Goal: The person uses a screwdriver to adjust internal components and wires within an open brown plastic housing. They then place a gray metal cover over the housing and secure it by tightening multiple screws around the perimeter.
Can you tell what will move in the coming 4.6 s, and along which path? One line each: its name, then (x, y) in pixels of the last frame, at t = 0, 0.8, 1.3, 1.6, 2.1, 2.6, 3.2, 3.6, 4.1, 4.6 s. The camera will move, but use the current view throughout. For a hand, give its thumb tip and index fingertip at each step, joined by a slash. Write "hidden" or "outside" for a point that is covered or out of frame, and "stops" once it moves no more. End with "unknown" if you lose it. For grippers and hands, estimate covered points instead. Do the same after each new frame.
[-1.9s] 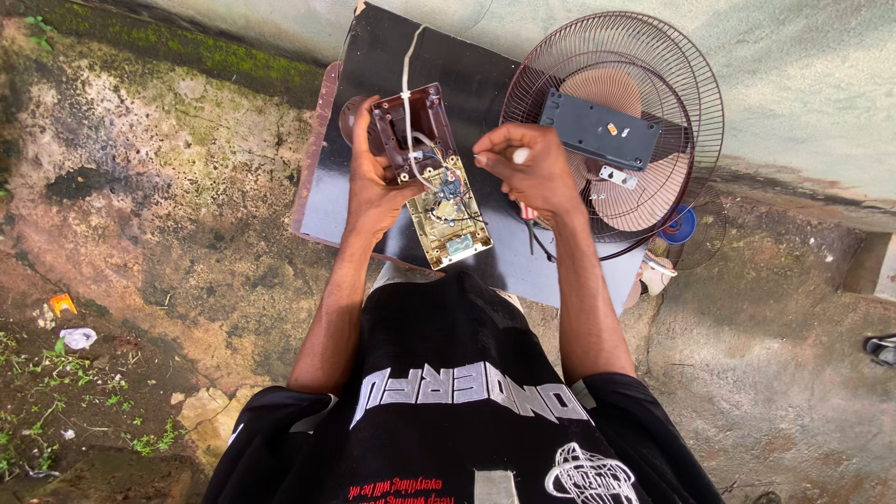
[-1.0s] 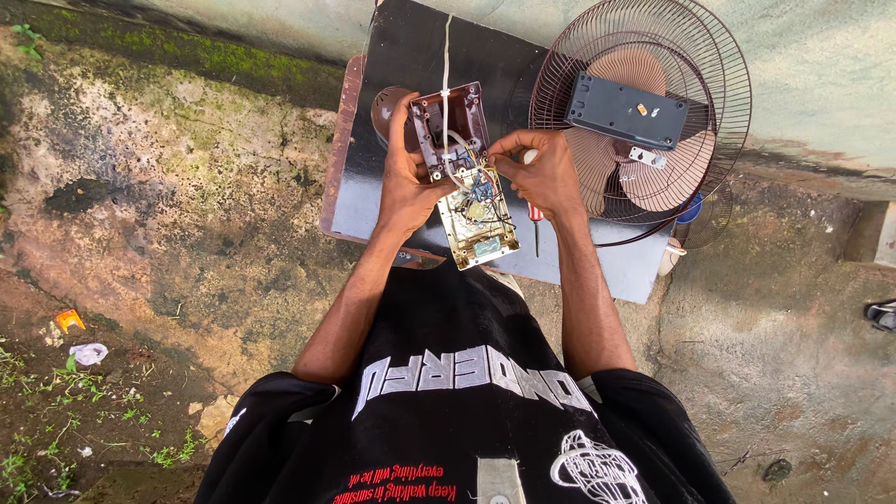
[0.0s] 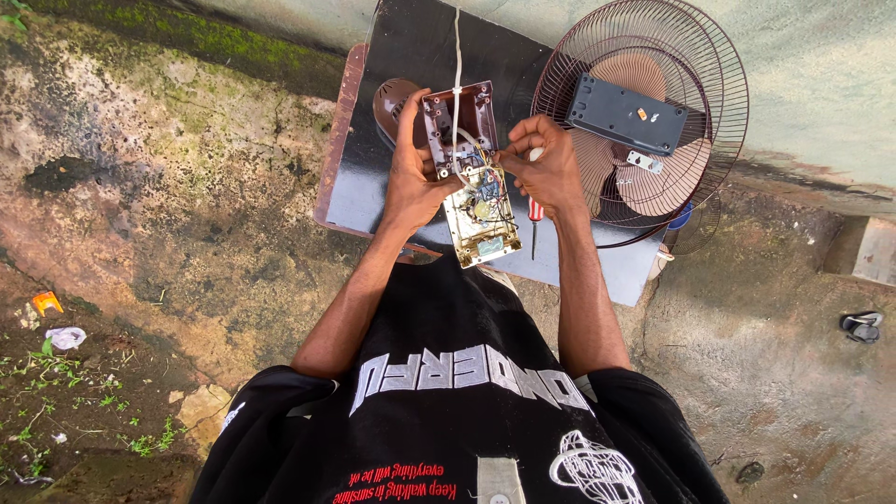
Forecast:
red and white screwdriver: (536, 207) (589, 148) (553, 143) (548, 143) (549, 144) (540, 144) (541, 145) (529, 144) (535, 149) (535, 150)
right hand: (497, 157)/(511, 141) (643, 69)/(639, 70) (599, 74)/(594, 67) (589, 74)/(586, 65) (589, 78)/(585, 69) (542, 143)/(553, 124) (535, 153)/(556, 111) (523, 152)/(536, 104) (534, 145)/(558, 111) (541, 146)/(571, 104)

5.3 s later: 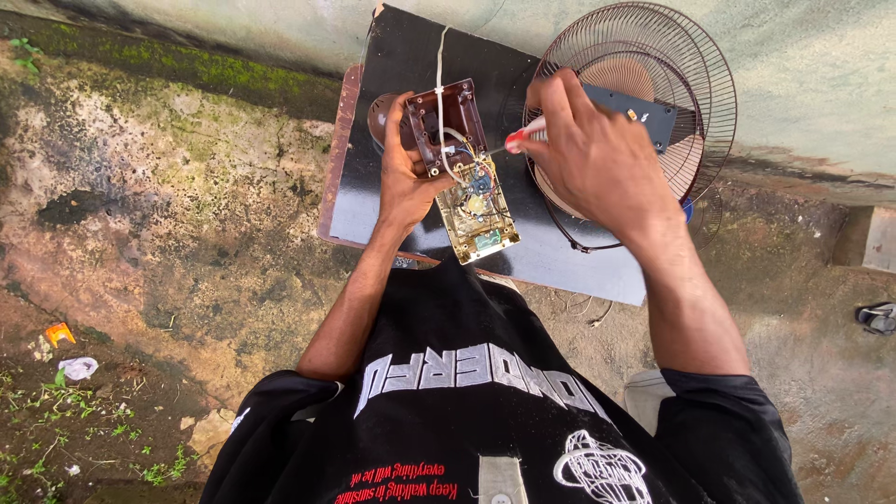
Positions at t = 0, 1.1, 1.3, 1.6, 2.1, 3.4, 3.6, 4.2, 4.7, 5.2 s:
brown plastic housing with gold circuit panel: (456, 164) (459, 163) (458, 164) (458, 163) (451, 160) (446, 155) (446, 152) (441, 145) (447, 153) (455, 155)
red and white screwdriver: (518, 140) (521, 141) (520, 141) (522, 140) (510, 142) (514, 147) (527, 139) (720, 153) (646, 116) (661, 112)
left hand: (465, 170)/(406, 94) (465, 171)/(408, 94) (465, 171)/(408, 94) (465, 172)/(407, 95) (458, 167)/(400, 95) (451, 169)/(389, 93) (448, 165)/(389, 87) (446, 162)/(382, 84) (456, 168)/(389, 96) (463, 169)/(396, 94)
right hand: (521, 145)/(546, 96) (528, 154)/(535, 102) (524, 151)/(535, 115) (525, 150)/(542, 106) (516, 155)/(518, 121) (510, 168)/(537, 126) (518, 152)/(540, 124) (736, 104)/(749, 97) (631, 124)/(650, 116) (644, 119)/(651, 118)

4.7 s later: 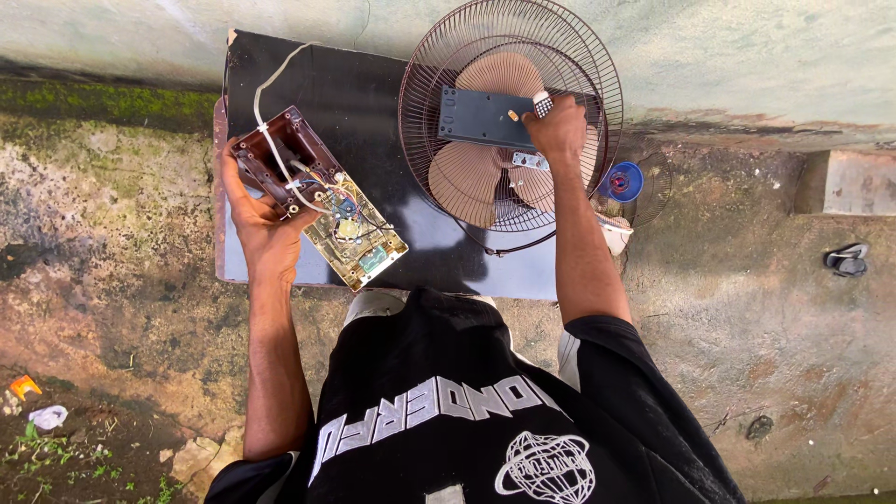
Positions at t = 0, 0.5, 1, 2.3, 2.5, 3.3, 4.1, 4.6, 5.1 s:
red and white screwdriver: (542, 108) (550, 104) (388, 162) (339, 198) (344, 196) (360, 171) (309, 193) (315, 190) (330, 198)
left hand: (324, 204)/(231, 143) (328, 206)/(234, 143) (319, 205)/(238, 140) (322, 201)/(252, 135) (324, 202)/(252, 136) (323, 203)/(244, 137) (326, 199)/(248, 136) stops
right hand: (529, 118)/(547, 107) (535, 114)/(542, 111) (356, 182)/(358, 170) (338, 206)/(325, 189) (338, 203)/(330, 188) (326, 168)/(343, 148) (301, 181)/(326, 156) (305, 180)/(331, 156) (311, 202)/(326, 151)

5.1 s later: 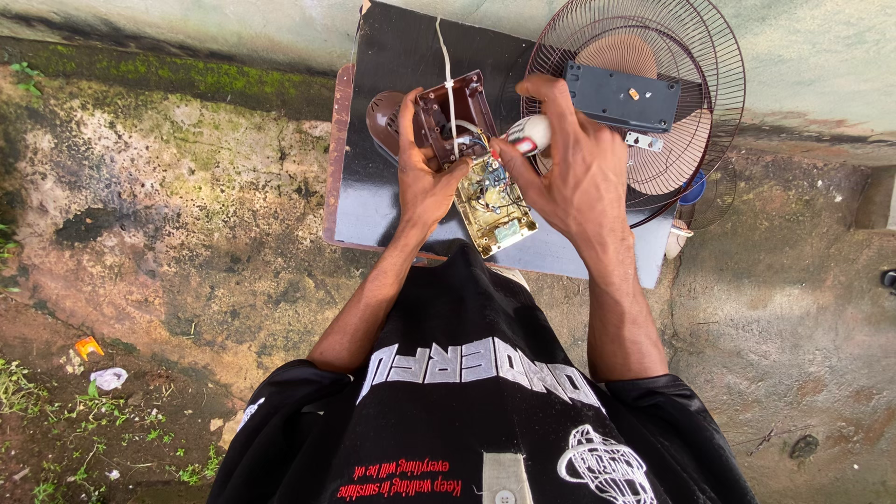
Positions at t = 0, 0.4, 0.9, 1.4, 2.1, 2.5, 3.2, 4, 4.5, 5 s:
brown plastic housing with gold circuit panel: (470, 155) (469, 154) (475, 148) (473, 155) (469, 152) (467, 150) (468, 149) (465, 150) (463, 145) (465, 134)
red and white screwdriver: (521, 143) (514, 147) (528, 141) (517, 148) (519, 150) (512, 143) (510, 151) (499, 141) (505, 134) (520, 135)
right hand: (499, 147)/(530, 95) (518, 132)/(547, 100) (527, 145)/(551, 96) (517, 143)/(545, 113) (528, 157)/(544, 124) (525, 153)/(542, 116) (507, 154)/(526, 110) (492, 156)/(509, 92) (498, 140)/(525, 110) (513, 149)/(533, 121)

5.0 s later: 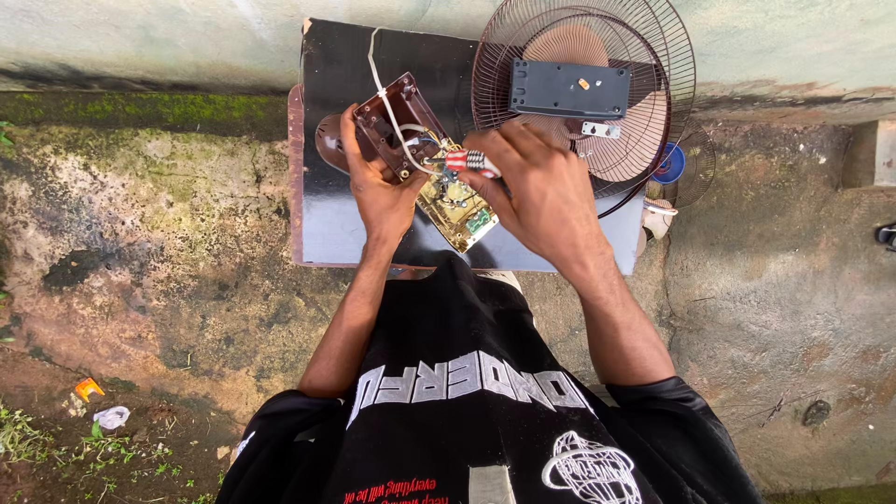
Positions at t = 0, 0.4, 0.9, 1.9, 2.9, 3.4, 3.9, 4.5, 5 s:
red and white screwdriver: (463, 161) (477, 164) (661, 124) (610, 86) (475, 160) (446, 169) (445, 165) (512, 149) (452, 155)
left hand: (432, 166)/(352, 110) (435, 168)/(352, 111) (431, 167)/(352, 109) (435, 171)/(355, 114) (424, 181)/(355, 104) (425, 183)/(367, 109) (428, 186)/(368, 111) (422, 180)/(358, 116) (420, 177)/(354, 117)
right hand: (458, 176)/(475, 145) (487, 196)/(487, 155) (664, 68)/(669, 58) (603, 85)/(606, 78) (446, 158)/(443, 150) (428, 168)/(432, 156) (429, 171)/(438, 152) (475, 118)/(481, 134) (465, 157)/(478, 133)

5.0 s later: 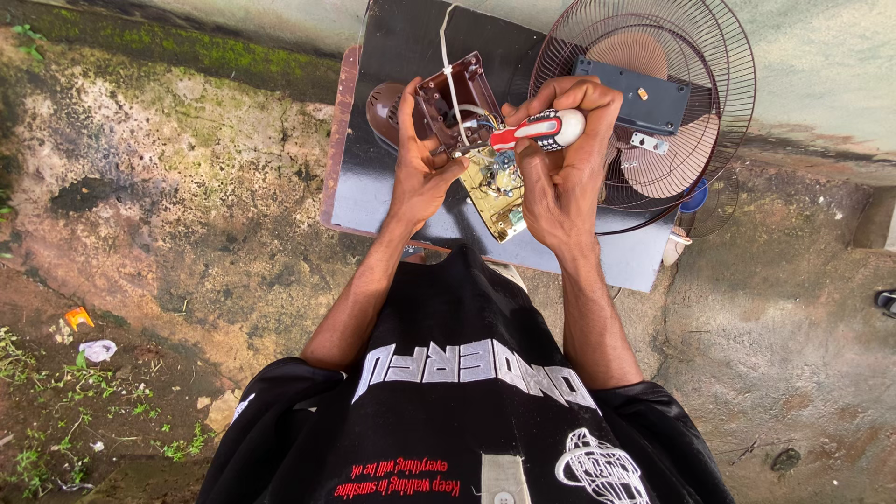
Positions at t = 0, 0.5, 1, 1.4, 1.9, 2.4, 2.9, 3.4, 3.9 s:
red and white screwdriver: (521, 134) (519, 135) (518, 134) (518, 140) (509, 150) (520, 154) (510, 150) stops
right hand: (532, 139)/(555, 115) (529, 142)/(551, 117) (520, 128)/(555, 108) (526, 142)/(547, 116) (515, 140)/(545, 102) (530, 158)/(545, 115) (516, 139)/(556, 104) (514, 162)/(534, 120) (513, 142)/(549, 108)

